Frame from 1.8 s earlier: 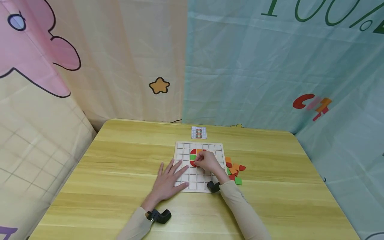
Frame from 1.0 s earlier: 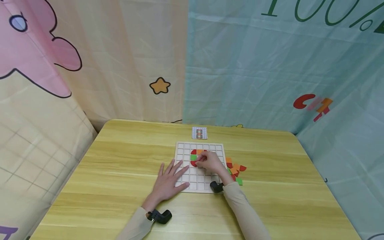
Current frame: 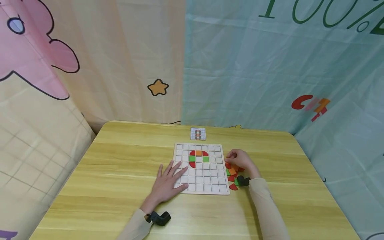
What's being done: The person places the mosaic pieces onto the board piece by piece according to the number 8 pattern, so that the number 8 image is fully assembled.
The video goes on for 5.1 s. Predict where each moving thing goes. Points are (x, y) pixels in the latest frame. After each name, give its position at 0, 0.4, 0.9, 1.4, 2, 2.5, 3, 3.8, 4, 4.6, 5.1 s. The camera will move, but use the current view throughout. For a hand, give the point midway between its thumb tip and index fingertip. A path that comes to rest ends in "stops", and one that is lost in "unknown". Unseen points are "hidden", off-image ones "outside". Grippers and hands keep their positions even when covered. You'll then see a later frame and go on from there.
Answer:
orange square mosaic piece: (227, 161) (227, 161) (229, 159) (230, 158) (230, 161) (220, 161) (204, 164) (199, 165) stops
right hand: (226, 160) (227, 160) (228, 161) (229, 160) (230, 158) (220, 160) (204, 164) (199, 164) (199, 165) (201, 169) (220, 161)

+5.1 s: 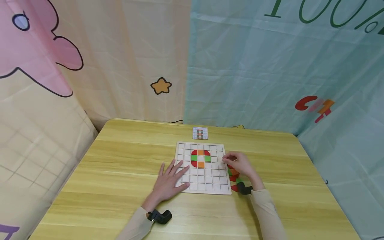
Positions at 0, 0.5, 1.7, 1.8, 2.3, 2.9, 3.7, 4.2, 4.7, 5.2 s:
red quarter-circle mosaic piece: hidden hidden (244, 165) (244, 165) (241, 162) (215, 162) (207, 164) stops
right hand: (222, 161) (234, 164) (243, 167) (243, 167) (240, 163) (215, 163) (208, 164) stops

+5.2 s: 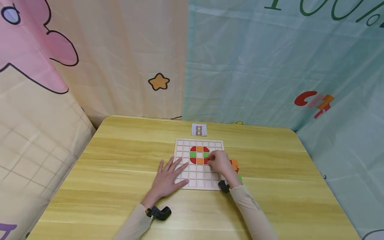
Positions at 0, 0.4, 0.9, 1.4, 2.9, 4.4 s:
red quarter-circle mosaic piece: (232, 175) (232, 175) (232, 175) (232, 175) (239, 174) (196, 168)
right hand: (206, 162) (221, 155) (229, 161) (234, 164) (239, 177) (197, 168)

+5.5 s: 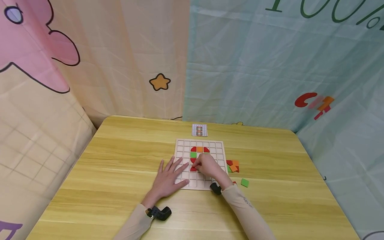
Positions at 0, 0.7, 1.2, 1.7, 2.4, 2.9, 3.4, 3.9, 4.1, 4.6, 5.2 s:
orange square mosaic piece: (233, 168) (234, 168) (234, 168) (234, 168) (234, 168) (236, 167) (234, 163) (209, 166) (204, 167) (200, 168) (200, 168)
right hand: (193, 168) (220, 167) (235, 168) (235, 169) (235, 170) (237, 170) (234, 168) (210, 166) (205, 167) (200, 168) (200, 168)

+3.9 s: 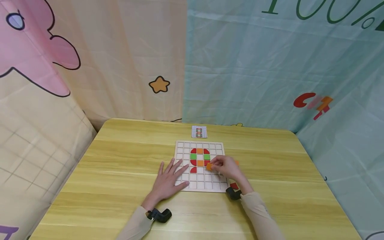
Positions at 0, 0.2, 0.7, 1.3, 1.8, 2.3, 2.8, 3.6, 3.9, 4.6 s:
orange square mosaic piece: (209, 167) (204, 168) (200, 169) stops
right hand: (210, 167) (205, 168) (200, 169) (200, 169) (201, 170) (201, 170) (222, 162) (235, 167) (238, 169) (239, 172)

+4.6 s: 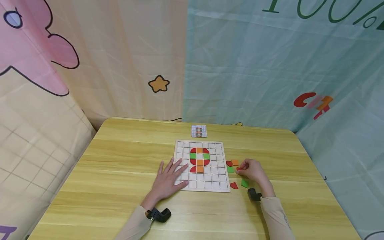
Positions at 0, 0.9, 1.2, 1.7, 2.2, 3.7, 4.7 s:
red quarter-circle mosaic piece: (239, 169) (231, 166) (218, 169) (209, 168) stops
right hand: (239, 172) (228, 169) (219, 170) (208, 168) (206, 171) (229, 163) (233, 173)

